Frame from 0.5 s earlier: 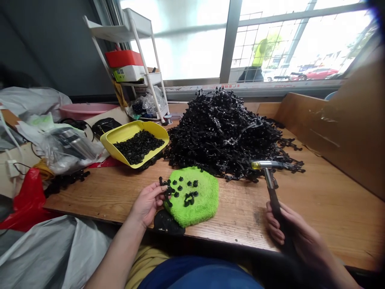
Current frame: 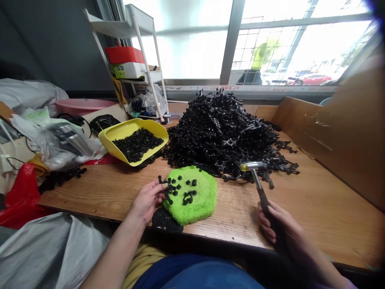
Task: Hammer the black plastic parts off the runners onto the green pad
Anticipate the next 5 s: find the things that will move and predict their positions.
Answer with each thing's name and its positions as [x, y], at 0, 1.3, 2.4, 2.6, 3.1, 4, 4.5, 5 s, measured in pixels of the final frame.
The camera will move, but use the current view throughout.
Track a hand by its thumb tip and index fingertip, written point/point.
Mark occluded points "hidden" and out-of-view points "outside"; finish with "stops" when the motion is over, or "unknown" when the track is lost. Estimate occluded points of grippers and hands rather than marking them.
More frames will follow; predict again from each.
small mallet with yellow tip and black handle: [263, 199] [199, 193] [207, 181] [205, 180] [197, 179] [219, 177] [218, 181] [204, 184]
black plastic runner: [167, 189] [166, 188] [168, 183] [168, 182] [168, 183] [170, 177] stops
left hand: [170, 185]/[168, 183] [171, 184]/[166, 185] [171, 180]/[171, 179] [171, 180]/[170, 179] [171, 181]/[171, 179] [169, 175]/[169, 172] [172, 176]/[169, 174] [175, 177]/[166, 176]
right hand: [267, 205]/[265, 213] [215, 200]/[220, 208] [220, 189]/[214, 191] [216, 188]/[215, 193] [208, 183]/[213, 189] [230, 184]/[229, 195] [229, 189]/[229, 199] [217, 191]/[219, 197]

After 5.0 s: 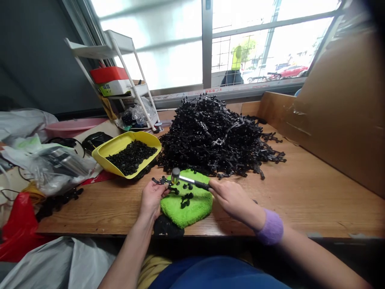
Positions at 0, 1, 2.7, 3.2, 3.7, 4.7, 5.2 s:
small mallet with yellow tip and black handle: [198, 184] [211, 180] [204, 172] [278, 186] [279, 185] [284, 188] [275, 187]
black plastic runner: [165, 184] [171, 190] [165, 194] hidden hidden hidden hidden
black plastic runner: hidden hidden hidden hidden hidden [195, 130] [170, 182]
left hand: [170, 182]/[162, 183] [172, 188]/[176, 187] [164, 193]/[167, 192] unknown
right hand: [210, 189]/[213, 194] [221, 185]/[218, 191] [212, 178]/[216, 188] [281, 190]/[278, 199] [284, 191]/[277, 196] [290, 193]/[282, 196] [279, 193]/[274, 198]

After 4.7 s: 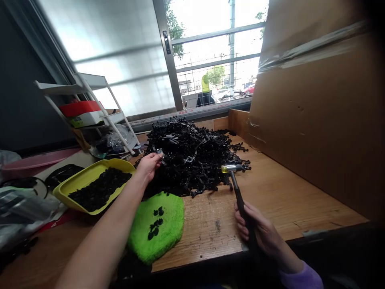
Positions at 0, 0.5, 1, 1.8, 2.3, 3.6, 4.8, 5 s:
small mallet with yellow tip and black handle: [239, 201] [233, 202] [227, 203] [171, 205] [171, 207] [179, 212] [174, 211] [171, 218]
black plastic runner: [160, 156] [139, 213] [146, 214] [146, 215] [148, 215] [138, 216] [144, 220] [144, 220]
left hand: [166, 154]/[159, 158] [141, 213]/[143, 206] [146, 214]/[150, 205] [147, 215]/[149, 207] [148, 216]/[150, 209] [140, 217]/[137, 212] [147, 217]/[141, 214] [147, 218]/[140, 215]
right hand: [243, 205]/[239, 210] [237, 207]/[234, 213] [230, 207]/[227, 214] [179, 209]/[183, 215] [180, 209]/[185, 215] [187, 216]/[193, 225] [181, 216]/[186, 222] [182, 221]/[188, 226]

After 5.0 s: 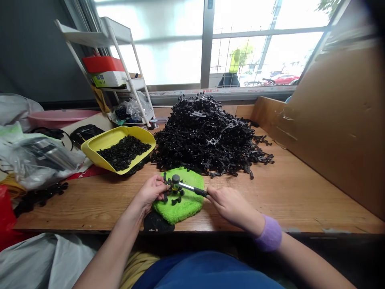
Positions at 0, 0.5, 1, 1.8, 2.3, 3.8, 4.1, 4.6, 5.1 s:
small mallet with yellow tip and black handle: [197, 190] [211, 189] [212, 189] [202, 187] [224, 186] [207, 192] [208, 193] [216, 188] [217, 192]
black plastic runner: [168, 187] [167, 179] [173, 178] [171, 177] [166, 186] [174, 193] stops
left hand: [172, 185]/[165, 182] [167, 179]/[164, 176] [176, 177]/[167, 176] [176, 177]/[164, 176] [169, 182]/[171, 180] [176, 187]/[179, 189] stops
right hand: [208, 195]/[213, 200] [222, 196]/[226, 206] [222, 195]/[225, 204] [214, 192]/[217, 199] [235, 192]/[231, 200] [220, 195]/[226, 205] [219, 197]/[226, 206] [225, 195]/[229, 208] [227, 199]/[233, 213]

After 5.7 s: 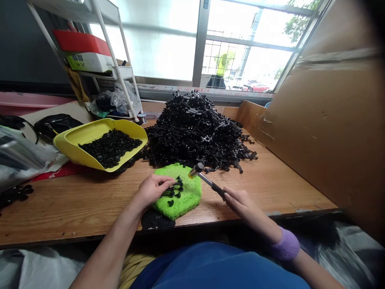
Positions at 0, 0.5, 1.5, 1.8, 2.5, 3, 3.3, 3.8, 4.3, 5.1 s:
small mallet with yellow tip and black handle: [215, 187] [213, 186] [209, 185] [209, 188] [213, 181] [205, 188] [207, 185] [223, 184] [238, 184] [239, 179]
black plastic runner: [174, 188] [174, 188] [174, 187] [173, 188] [174, 188] [173, 189] [175, 188] outside hidden hidden
left hand: [174, 182]/[176, 182] [174, 183]/[176, 182] [174, 183]/[176, 182] [173, 183]/[176, 183] [174, 183]/[176, 182] [173, 183]/[175, 183] [174, 183]/[176, 183] outside [112, 217]/[113, 210] [164, 197]/[179, 187]
right hand: [225, 193]/[226, 204] [223, 192]/[223, 202] [221, 192]/[219, 199] [220, 193]/[222, 203] [223, 189]/[222, 196] [217, 193]/[223, 202] [216, 190]/[222, 200] unknown

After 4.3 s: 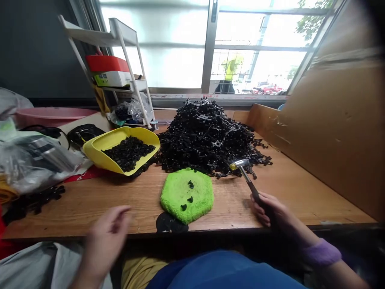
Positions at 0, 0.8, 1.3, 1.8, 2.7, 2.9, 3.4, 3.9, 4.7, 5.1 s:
small mallet with yellow tip and black handle: [253, 189] [254, 185] [255, 186] [257, 186] [266, 190] [268, 187] [270, 185] [266, 184] stops
black plastic runner: hidden hidden hidden hidden hidden hidden hidden [204, 112] [196, 126] [163, 169]
left hand: [132, 216]/[132, 210] [178, 200]/[191, 191] [183, 204]/[191, 199] [193, 178]/[191, 178] [188, 174]/[186, 175] [196, 182]/[193, 182] [205, 167]/[203, 165] [204, 119]/[206, 111] [200, 125]/[196, 125] [169, 169]/[169, 168]
right hand: [257, 195]/[256, 203] [260, 193]/[257, 200] [262, 195]/[258, 200] [262, 193]/[258, 199] [269, 194]/[264, 198] [272, 194]/[266, 197] [276, 192]/[267, 195] [272, 191]/[263, 195] [272, 192]/[263, 196] [272, 194]/[263, 198]

